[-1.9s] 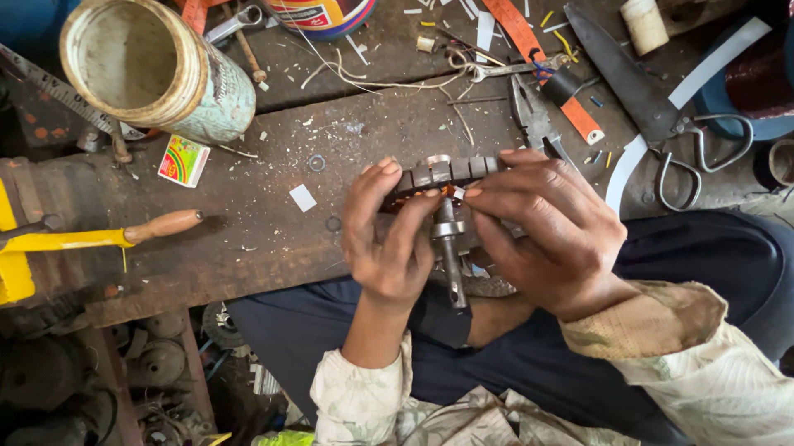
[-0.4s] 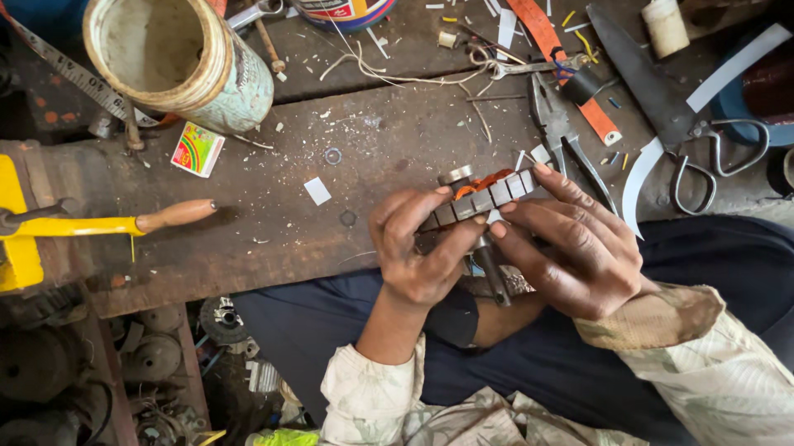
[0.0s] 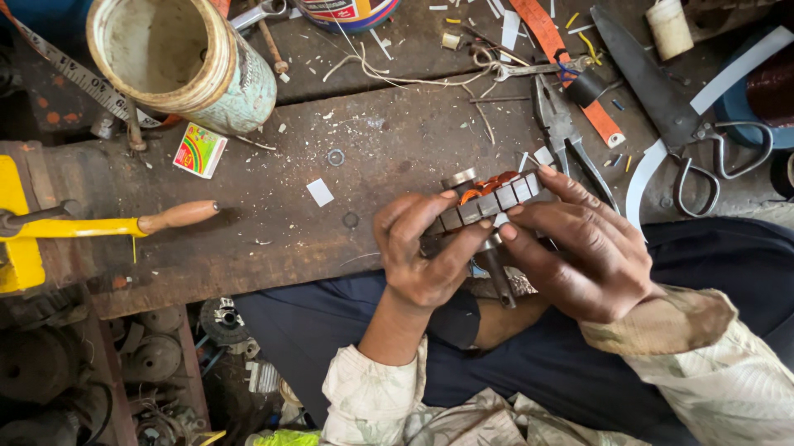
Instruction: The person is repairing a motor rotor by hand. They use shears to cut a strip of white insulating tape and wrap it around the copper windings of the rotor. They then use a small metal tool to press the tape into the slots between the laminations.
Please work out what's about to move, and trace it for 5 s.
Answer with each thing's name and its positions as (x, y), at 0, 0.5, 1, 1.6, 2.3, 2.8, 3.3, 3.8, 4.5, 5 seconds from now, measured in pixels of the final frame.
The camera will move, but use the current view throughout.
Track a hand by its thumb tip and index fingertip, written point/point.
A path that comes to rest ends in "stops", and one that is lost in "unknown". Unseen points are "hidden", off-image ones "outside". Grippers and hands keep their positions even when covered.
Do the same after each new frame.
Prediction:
motor rotor with copper windings: (479, 206) (484, 202) (486, 203) (486, 200) (483, 201) (464, 198) (463, 203) (468, 205) (471, 235) (472, 237)
small white insulation piece: (501, 219) (502, 233) hidden hidden hidden (479, 209) (477, 215) (488, 224) hidden hidden
left hand: (485, 226)/(486, 223) (487, 218)/(496, 217) (488, 214)/(502, 217) (486, 212)/(503, 213) (491, 219)/(500, 218) (465, 218)/(438, 185) (484, 227)/(444, 175) (479, 220)/(453, 191) (487, 279)/(447, 271) (486, 267)/(450, 264)
right hand: (512, 240)/(503, 228) (507, 223)/(512, 210) (510, 211)/(520, 206) (508, 211)/(524, 205) (522, 205)/(512, 203) (507, 206)/(539, 156) (490, 220)/(507, 163) (496, 216)/(508, 171) (500, 273)/(518, 231) (505, 262)/(521, 227)

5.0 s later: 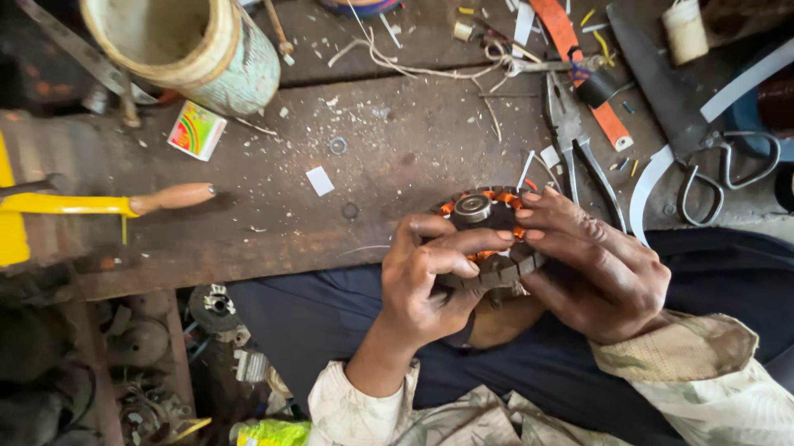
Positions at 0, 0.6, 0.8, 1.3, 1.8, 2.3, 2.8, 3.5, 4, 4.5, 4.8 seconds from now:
motor rotor with copper windings: (485, 235) (476, 172) (476, 174) (477, 170) (475, 172) (492, 193) (514, 207) (486, 197) (489, 221) (488, 212) (491, 215)
left hand: (497, 267)/(462, 262) (491, 186)/(481, 138) (490, 189)/(481, 147) (493, 189)/(482, 145) (491, 170)/(466, 125) (506, 200)/(498, 161) (512, 209)/(512, 171) (495, 226)/(487, 176) (489, 249)/(484, 205) (494, 232)/(456, 188) (500, 232)/(473, 232)
right hand: (516, 263)/(536, 227) (504, 192)/(517, 180) (512, 194)/(510, 181) (512, 187)/(503, 173) (623, 186)/(630, 152) (647, 213)/(655, 199) (557, 240)/(587, 191) (513, 198)/(528, 168) (516, 223)/(534, 191) (517, 222)/(542, 188) (513, 226)/(546, 196)

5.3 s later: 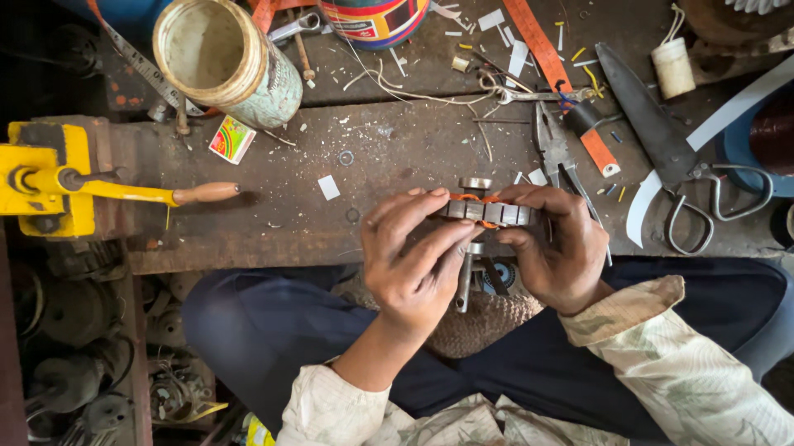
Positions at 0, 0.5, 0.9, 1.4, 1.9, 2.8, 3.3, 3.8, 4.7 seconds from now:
motor rotor with copper windings: (475, 214) (477, 222) (480, 219) (485, 208) (487, 212) (487, 188) (470, 193) (484, 184) (484, 184)
left hand: (475, 229)/(463, 220) (466, 226)/(466, 227) (467, 227)/(466, 227) (473, 229)/(473, 227) (487, 232)/(476, 225) (484, 250)/(451, 220) (450, 236)/(418, 179) (434, 222)/(403, 171) (640, 270)/(645, 248)
right hand: (499, 230)/(529, 200) (504, 226)/(527, 199) (501, 229)/(530, 202) (497, 221)/(513, 222) (503, 221)/(507, 213) (510, 228)/(512, 219) (566, 204)/(573, 204) (748, 188)/(762, 171) (692, 224)/(731, 160)

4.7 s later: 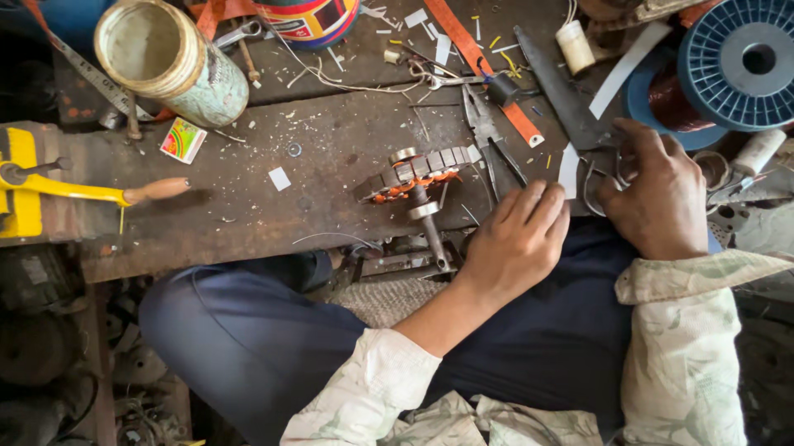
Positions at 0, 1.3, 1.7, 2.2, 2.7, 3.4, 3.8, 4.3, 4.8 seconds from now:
large metal shears: (584, 134) (551, 274) (551, 273) (550, 271) (565, 272) (595, 141) (569, 144) stops
long white insulating strip: (604, 99) (619, 144) (620, 141) (623, 136) (599, 120) stops
small white insulation piece: hidden hidden hidden hidden (532, 195) (571, 236) (548, 275) (475, 251) (416, 228)
left hand: (556, 223)/(557, 202) (529, 201)/(528, 190) (529, 202)/(527, 192) (526, 198)/(523, 189) (531, 203)/(526, 195) (569, 241)/(571, 221) (536, 279)/(537, 266) (466, 258)/(463, 240) (407, 230)/(404, 219)
right hand: (601, 183)/(620, 122) (535, 333)/(532, 276) (532, 329)/(531, 277) (536, 321)/(532, 277) (542, 318)/(555, 266) (616, 179)/(619, 133) (577, 220)/(574, 212) (478, 252)/(492, 240) (419, 245)/(427, 211)

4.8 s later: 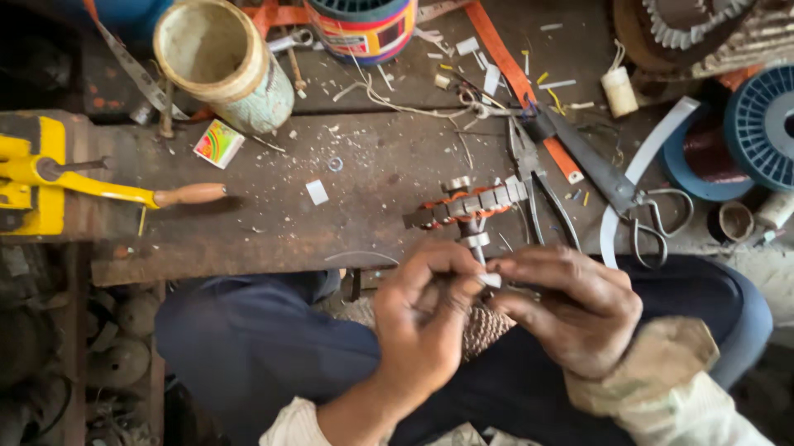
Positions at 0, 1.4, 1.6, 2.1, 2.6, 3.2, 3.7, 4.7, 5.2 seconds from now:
motor rotor with copper windings: (465, 206) (465, 206) (465, 206) (465, 206) (465, 206) (478, 218) (481, 226) stops
small white insulation piece: (490, 280) (511, 293) (511, 302) (491, 300) (502, 309) (507, 233) (488, 235) (489, 236) (493, 243)
left hand: (479, 281)/(475, 268) (508, 302)/(502, 282) (510, 312)/(504, 285) (480, 291)/(475, 289) (491, 309)/(488, 301) (471, 241)/(472, 233) (468, 242)/(474, 233) (480, 245)/(476, 237) (479, 248)/(477, 239)
right hand: (491, 299)/(506, 265) (511, 290)/(532, 280) (516, 305)/(528, 303) (497, 314)/(512, 294) (504, 324)/(515, 296) (513, 231)/(528, 218) (495, 246)/(495, 241) (497, 241)/(500, 237) (502, 240)/(505, 235)

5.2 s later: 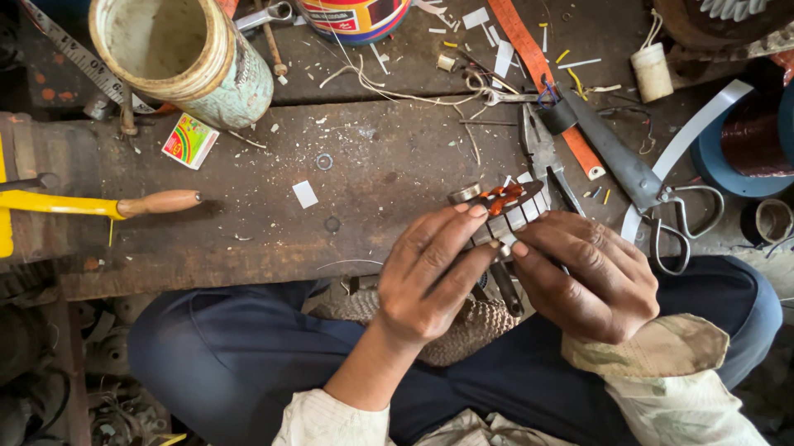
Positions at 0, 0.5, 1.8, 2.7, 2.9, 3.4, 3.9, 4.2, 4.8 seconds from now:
motor rotor with copper windings: (493, 217) (492, 218) (495, 218) (499, 216) (498, 216) (491, 237) (483, 233) (480, 230) (481, 236)
left hand: (488, 251)/(485, 241) (487, 252)/(488, 244) (503, 257)/(501, 250) (507, 262)/(504, 255) (505, 264)/(498, 257) (484, 248)/(478, 226) (498, 266)/(477, 217) (492, 253)/(473, 216) (489, 255)/(476, 230)
right hand: (515, 243)/(521, 242) (512, 251)/(522, 250) (515, 258)/(523, 249) (517, 253)/(527, 249) (528, 250)/(524, 240) (523, 257)/(553, 230) (503, 254)/(526, 195) (499, 249)/(522, 193) (505, 253)/(519, 216)

